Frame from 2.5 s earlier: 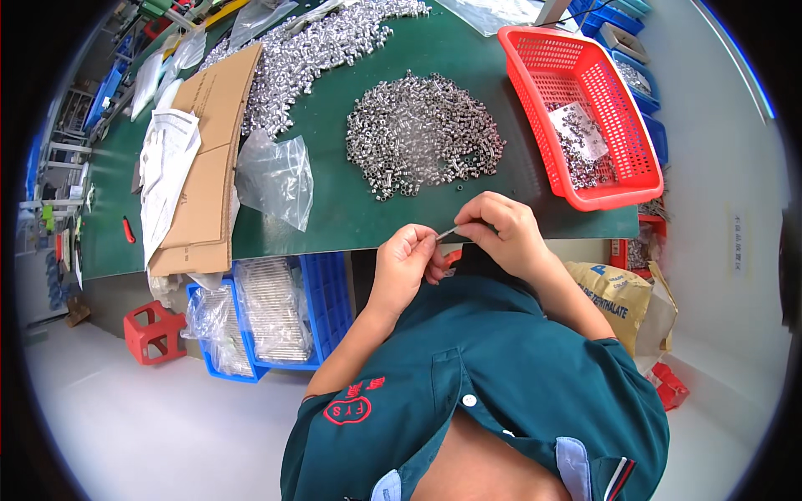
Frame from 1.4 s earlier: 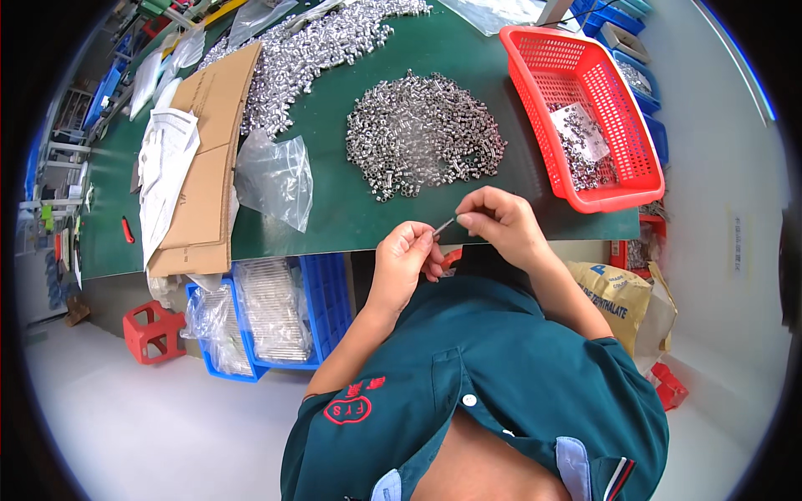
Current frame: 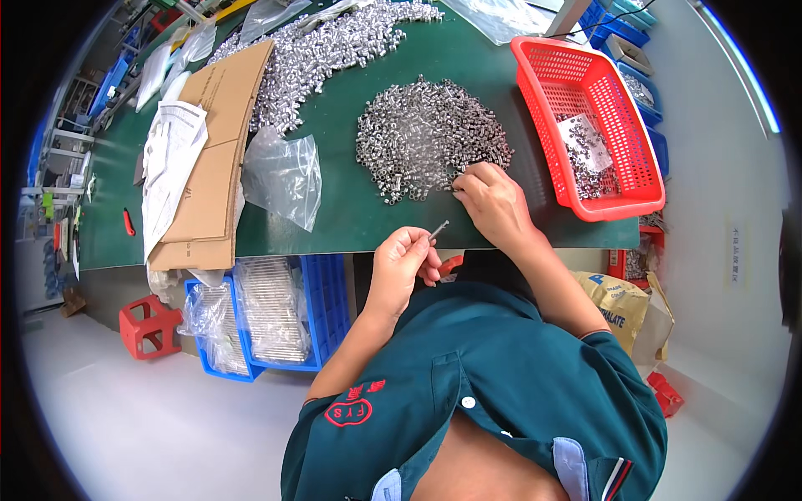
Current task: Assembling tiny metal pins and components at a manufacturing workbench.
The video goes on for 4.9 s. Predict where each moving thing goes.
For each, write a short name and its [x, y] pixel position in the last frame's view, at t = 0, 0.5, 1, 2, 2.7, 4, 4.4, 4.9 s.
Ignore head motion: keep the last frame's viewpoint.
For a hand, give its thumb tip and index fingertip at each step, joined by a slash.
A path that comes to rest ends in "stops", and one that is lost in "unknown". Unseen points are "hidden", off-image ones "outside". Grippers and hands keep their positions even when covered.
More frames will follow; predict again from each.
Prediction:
thin metal pin: [439, 230] hidden hidden [446, 243] [408, 230] [458, 231] [544, 172] [596, 124]
tiny metal ring: hidden hidden hidden [445, 198] hidden [474, 226] [571, 175] [621, 126]
right hand: [464, 194]/[462, 184] [475, 209]/[475, 200] [491, 192]/[493, 185] [465, 241]/[467, 231] [452, 202]/[445, 188] [482, 222]/[477, 219] [579, 174]/[570, 169] [624, 129]/[615, 120]

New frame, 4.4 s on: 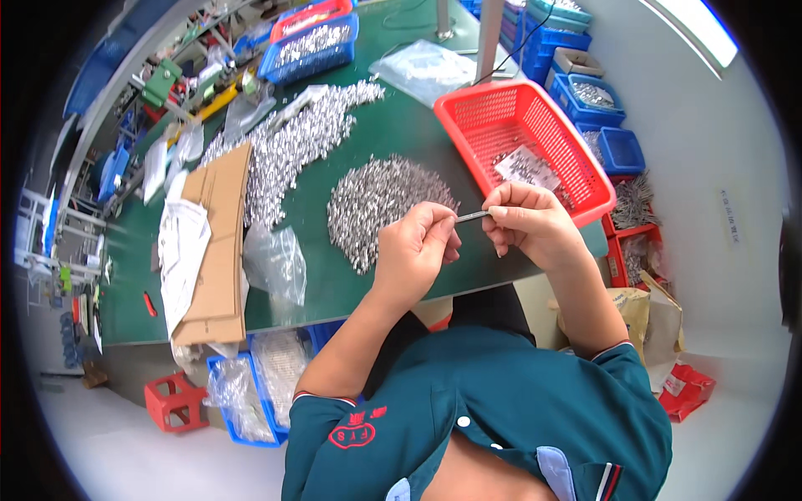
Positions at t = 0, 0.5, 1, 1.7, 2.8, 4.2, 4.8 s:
thin metal pin: [470, 217] [517, 155] [518, 157] [518, 155] [387, 272] [418, 289] [423, 288]
tiny metal ring: [487, 213] [536, 148] [531, 151] hidden hidden hidden hidden
left hand: [451, 222]/[455, 223] [503, 154]/[505, 162] [506, 156]/[511, 163] [509, 150]/[507, 160] [383, 285]/[389, 286] [410, 298]/[413, 297] [413, 300]/[418, 298]
right hand: [499, 209]/[492, 207] [543, 149]/[534, 144] [534, 152]/[530, 143] [520, 162]/[518, 150] [442, 258]/[435, 249] [432, 283]/[429, 275] [440, 274]/[432, 263]

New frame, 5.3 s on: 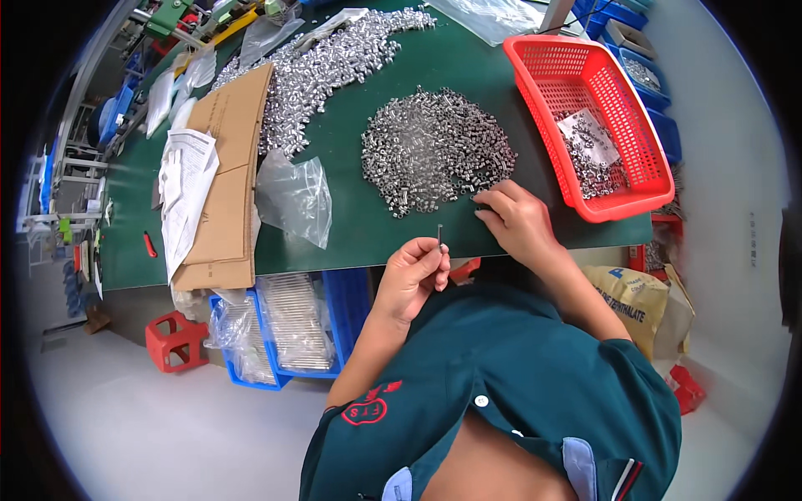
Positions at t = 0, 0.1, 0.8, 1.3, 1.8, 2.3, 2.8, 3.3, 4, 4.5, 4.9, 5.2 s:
thin metal pin: [440, 237] [440, 235] [457, 246] [463, 252] [466, 253] [468, 255] [469, 257] [471, 252] [467, 249] [477, 237] [441, 224] [465, 237]
left hand: [436, 251]/[440, 250] [438, 254]/[442, 252] [454, 260]/[454, 255] [457, 262]/[459, 256] [456, 263]/[459, 259] [456, 265]/[459, 262] [456, 264]/[459, 262] [459, 264]/[463, 265] [459, 260]/[458, 253] [461, 249]/[461, 242] [441, 244]/[441, 238] [456, 255]/[457, 249]
right hand: [485, 212]/[483, 201] [482, 214]/[481, 202] [489, 217]/[493, 210] [477, 242]/[478, 234] [482, 248]/[482, 238] [488, 249]/[484, 240] [487, 248]/[487, 241] [483, 253]/[481, 236] [483, 243]/[482, 238] [476, 248]/[470, 228] [488, 215]/[484, 200] [493, 220]/[494, 216]

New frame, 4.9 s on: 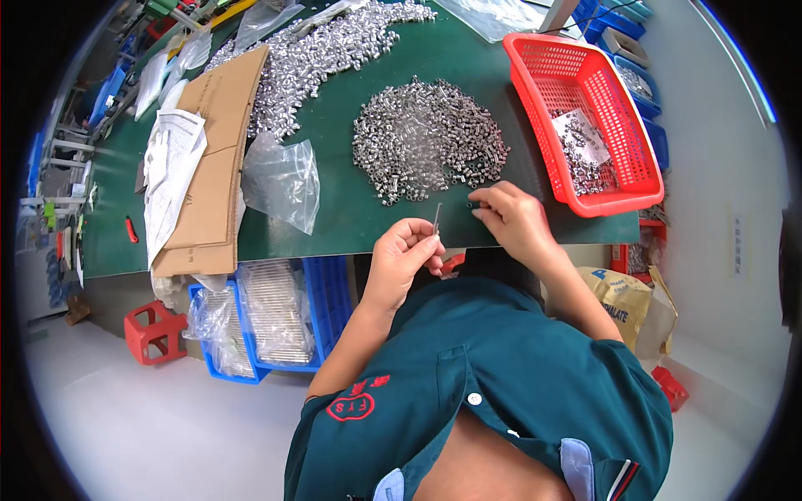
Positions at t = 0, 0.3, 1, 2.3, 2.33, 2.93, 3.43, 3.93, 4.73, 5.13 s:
thin metal pin: [436, 218] [458, 233] [467, 249] [448, 231] [448, 230] [449, 231] [459, 237] [460, 241] [462, 248] [465, 247]
tiny metal ring: [472, 204] [474, 215] [478, 242] hidden hidden hidden hidden hidden hidden hidden
tiny metal ring: hidden hidden hidden hidden hidden [480, 202] [471, 230] [472, 235] stops
left hand: [435, 238]/[436, 233] [449, 250]/[450, 245] [455, 256]/[457, 255] [444, 248]/[446, 243] [444, 247]/[446, 242] [443, 246]/[446, 243] [446, 249]/[452, 245] [444, 250]/[448, 248] [448, 254]/[455, 258] [453, 255]/[460, 260]
right hand: [483, 211]/[480, 196] [487, 217]/[488, 213] [484, 240]/[482, 237] [492, 207]/[491, 195] [492, 203]/[491, 191] [488, 208]/[487, 200] [479, 223]/[478, 225] [475, 230]/[476, 231] [475, 244]/[476, 237] [471, 254]/[468, 243]

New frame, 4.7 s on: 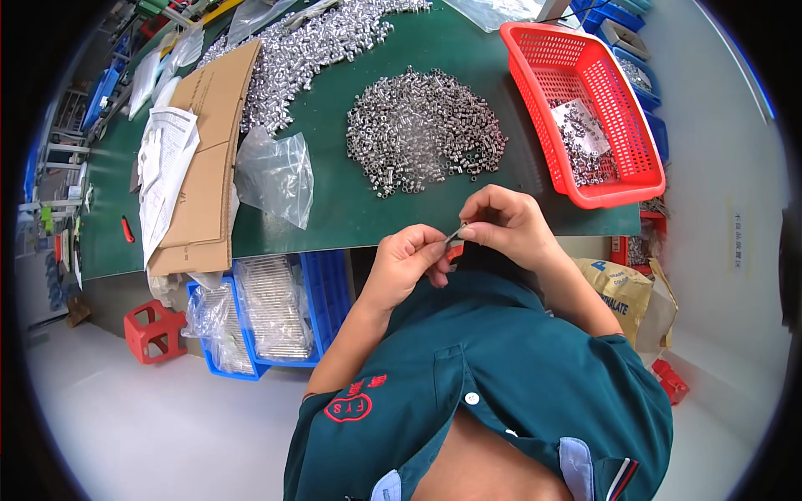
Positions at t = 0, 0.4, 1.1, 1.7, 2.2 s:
tiny metal ring: hidden hidden [476, 193] [459, 216] [460, 225]
right hand: [467, 231]/[469, 224] [463, 241]/[460, 230] [484, 192]/[484, 183] [464, 214]/[463, 210] [468, 223]/[467, 216]

